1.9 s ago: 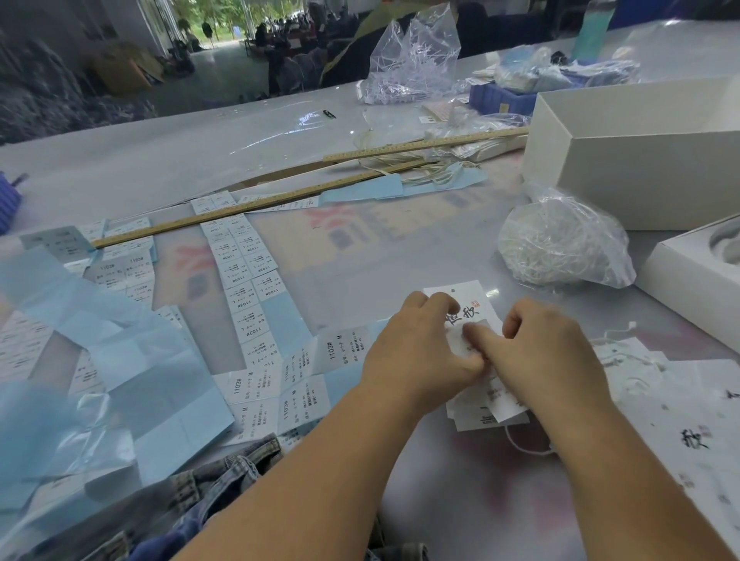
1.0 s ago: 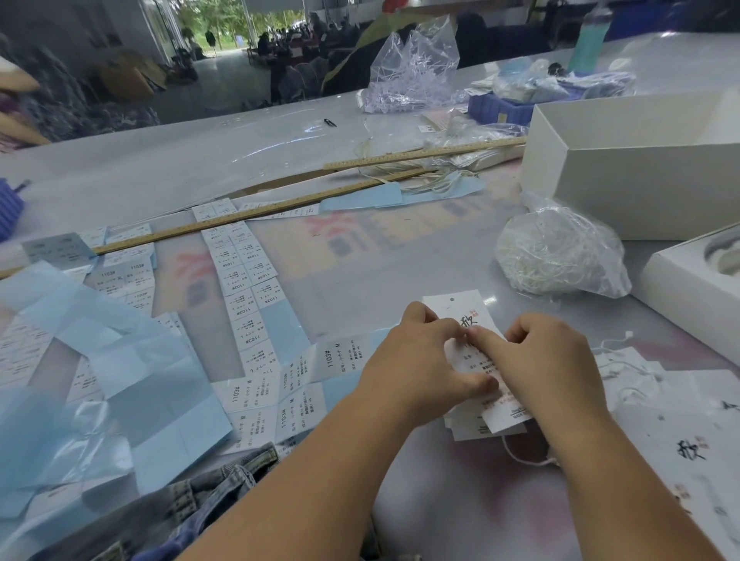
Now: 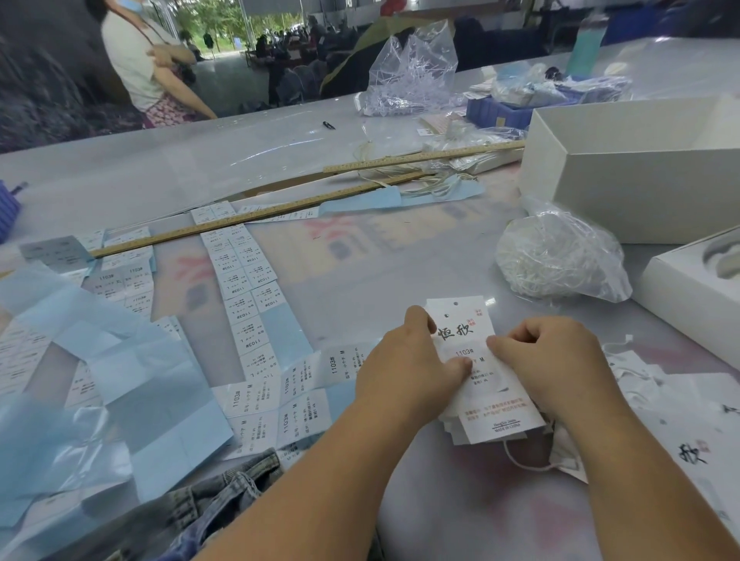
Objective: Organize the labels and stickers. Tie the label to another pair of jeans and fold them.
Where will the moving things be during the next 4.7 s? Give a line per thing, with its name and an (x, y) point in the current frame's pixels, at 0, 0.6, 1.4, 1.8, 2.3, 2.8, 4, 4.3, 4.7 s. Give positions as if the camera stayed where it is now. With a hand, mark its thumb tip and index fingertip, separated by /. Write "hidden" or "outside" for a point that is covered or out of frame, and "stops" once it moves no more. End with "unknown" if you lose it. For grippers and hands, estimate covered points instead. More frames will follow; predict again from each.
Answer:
white paper hang tag: (476, 368) (478, 368) (459, 359) (459, 351) (488, 368) (471, 403) (468, 426) (391, 401) outside
white tag string: hidden (537, 370) (526, 394) (543, 365) (538, 341) (532, 356) (498, 355) (466, 333) (254, 461)
left hand: (469, 356)/(435, 330) (474, 364)/(437, 322) (450, 364)/(417, 291) (451, 333)/(427, 282) (462, 350)/(486, 328) (470, 336)/(491, 333) (479, 360)/(481, 381) (382, 327)/(385, 345) (95, 486)/(185, 439)
right hand: (489, 339)/(507, 361) (547, 382)/(537, 392) (529, 412)/(511, 412) (544, 349)/(547, 361) (564, 367)/(551, 348) (549, 357)/(550, 352) (495, 356)/(497, 359) (507, 344)/(503, 338) (426, 484)/(373, 507)

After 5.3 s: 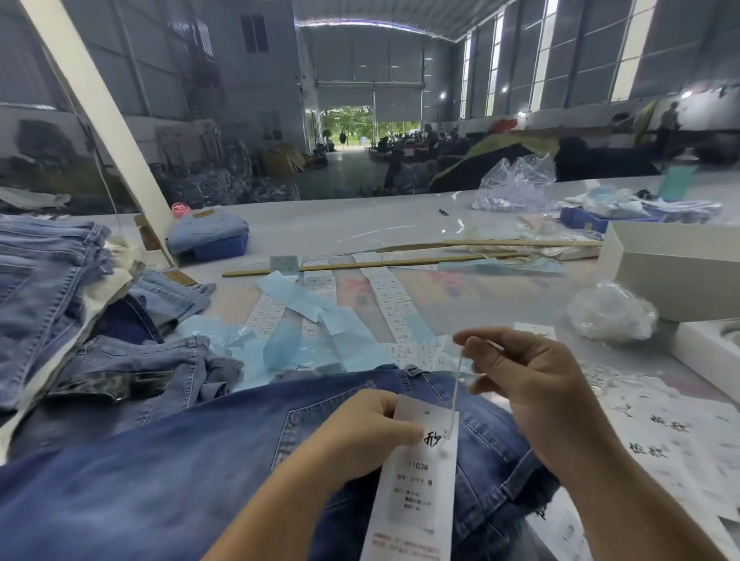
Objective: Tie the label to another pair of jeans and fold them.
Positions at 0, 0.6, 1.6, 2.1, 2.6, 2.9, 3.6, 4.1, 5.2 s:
white paper hang tag: (416, 486) (436, 477) (425, 491) (428, 494) (443, 496) (443, 497) (448, 483) (469, 501) (503, 550)
white tag string: (457, 382) (435, 420) (439, 422) (428, 421) (431, 418) (449, 427) (460, 426) (468, 437) (544, 515)
dark blue jeans: (249, 468) (249, 468) (249, 468) (249, 468) (249, 468) (249, 468) (249, 468) (249, 468) (283, 470)
left hand: (421, 435)/(431, 437) (426, 419)/(415, 416) (432, 423)/(454, 429) (428, 405)/(430, 431) (424, 413)/(451, 421) (424, 419)/(447, 422) (394, 417)/(436, 420) (435, 426)/(444, 437) (517, 430)/(529, 448)
right hand: (471, 347)/(453, 347) (439, 400)/(450, 439) (423, 432)/(456, 469) (427, 413)/(439, 446) (433, 421)/(459, 451) (432, 425)/(459, 451) (428, 420)/(433, 415) (433, 428)/(443, 437) (543, 469)/(546, 486)

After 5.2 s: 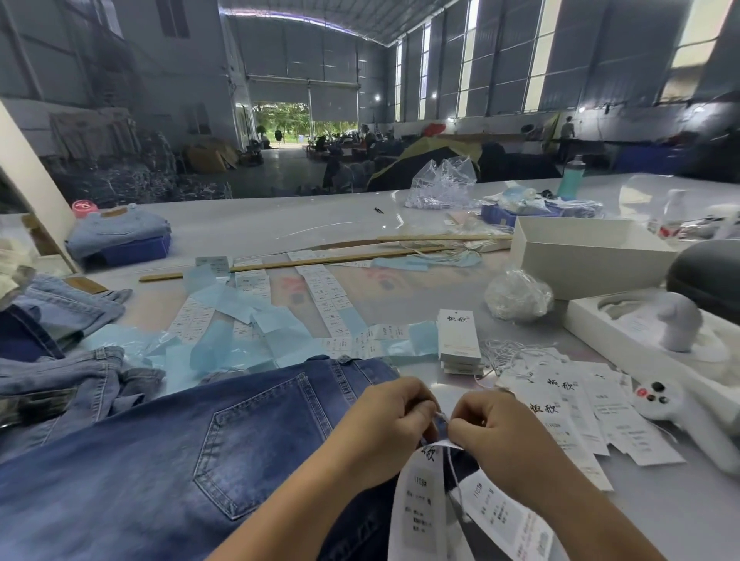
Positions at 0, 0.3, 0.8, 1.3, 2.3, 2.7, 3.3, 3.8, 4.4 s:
white paper hang tag: (420, 509) (432, 514) (481, 516) (449, 516) (439, 516) (425, 509) (425, 505) (431, 518) (431, 522)
white tag string: (453, 472) (449, 461) (470, 439) (440, 423) (388, 402) (393, 394) (375, 401) (379, 403) (383, 405)
left hand: (432, 401)/(441, 415) (437, 404)/(443, 418) (455, 446)/(454, 430) (433, 431)/(436, 407) (381, 415)/(415, 392) (385, 399)/(403, 377) (390, 407)/(389, 396) (381, 417)/(396, 406) (383, 419)/(388, 408)
right hand: (454, 432)/(455, 447) (454, 413)/(459, 433) (476, 430)/(474, 442) (440, 434)/(442, 454) (406, 423)/(402, 442) (397, 413)/(382, 395) (392, 417)/(364, 405) (395, 430)/(388, 432) (387, 424)/(390, 435)

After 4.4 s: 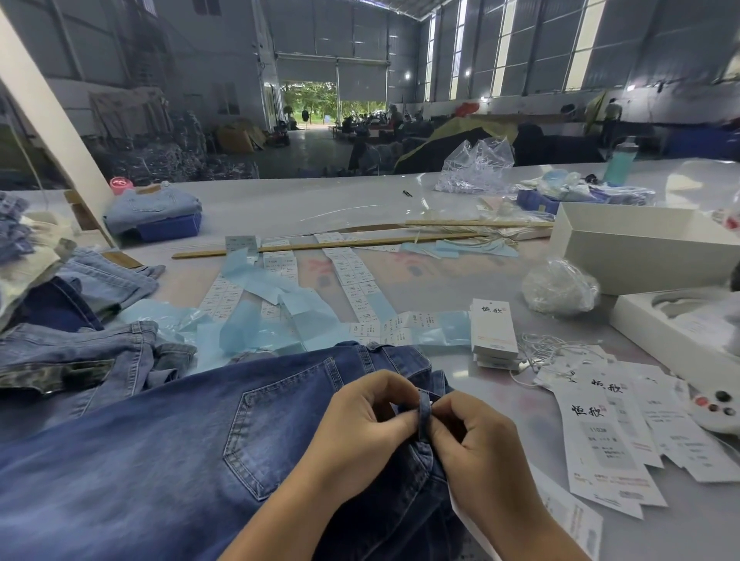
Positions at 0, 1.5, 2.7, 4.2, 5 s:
white paper hang tag: (468, 526) (490, 551) (493, 544) (386, 464) (381, 475)
white tag string: (419, 399) (430, 406) (457, 464) (416, 377) (412, 385)
left hand: (418, 414)/(425, 403) (425, 424)/(440, 420) (441, 440)/(441, 439) (384, 347)/(384, 348) (416, 416)/(407, 396)
right hand: (422, 419)/(425, 431) (450, 469)/(446, 473) (464, 432)/(458, 439) (421, 365)/(412, 358) (420, 385)/(407, 376)

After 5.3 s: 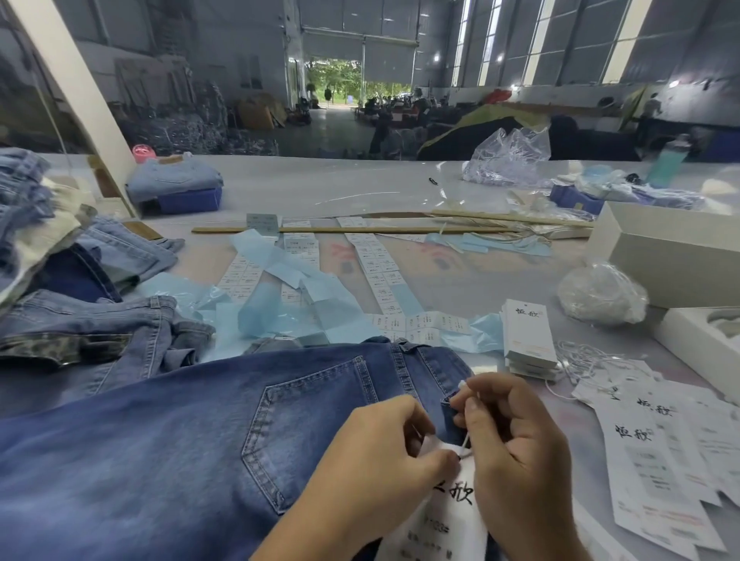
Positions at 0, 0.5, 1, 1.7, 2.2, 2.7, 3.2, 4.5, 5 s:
white paper hang tag: (439, 520) (443, 538) (463, 542) outside outside (467, 530) outside hidden hidden
white tag string: (465, 428) (480, 443) (497, 442) (506, 445) (506, 438) (500, 451) (458, 401) (444, 409) (434, 407)
left hand: (458, 454)/(435, 440) (452, 455)/(463, 432) (475, 439)/(466, 426) (484, 430)/(498, 415) (474, 420)/(467, 398) (468, 418)/(464, 435) (449, 388)/(456, 397) (439, 402)/(450, 417) (426, 383)/(438, 397)
right hand: (469, 404)/(462, 394) (488, 414)/(486, 410) (512, 427)/(517, 417) (481, 452)/(495, 437) (482, 447)/(497, 426) (496, 440)/(503, 436) (451, 418)/(450, 414) (430, 426)/(426, 426) (438, 402)/(430, 421)

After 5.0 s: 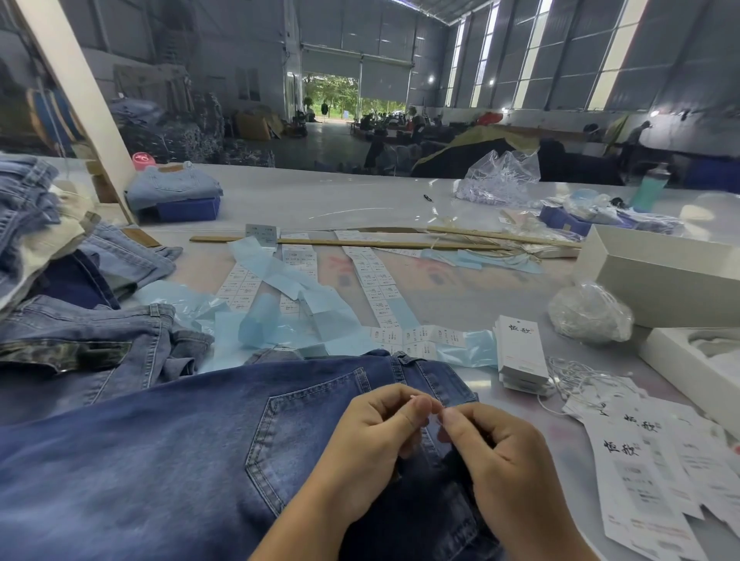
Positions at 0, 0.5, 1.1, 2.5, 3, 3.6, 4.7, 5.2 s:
white paper hang tag: hidden hidden hidden (501, 509) (497, 516) (493, 529) (505, 538) (506, 530)
white tag string: (437, 419) (429, 409) (424, 406) (440, 423) (444, 433) (434, 421) (431, 433) (432, 444)
left hand: (430, 395)/(440, 409) (416, 392)/(435, 397) (416, 413)/(444, 398) (434, 424)/(438, 407) (430, 423)/(438, 400) (431, 423)/(433, 400) (443, 425)/(435, 415) (435, 429)/(430, 419)
right hand: (441, 415)/(433, 433) (438, 409)/(429, 398) (430, 418)/(418, 415) (442, 408)/(435, 414) (435, 409)/(429, 420) (436, 413)/(429, 422) (431, 419)/(432, 435) (425, 420)/(429, 437)

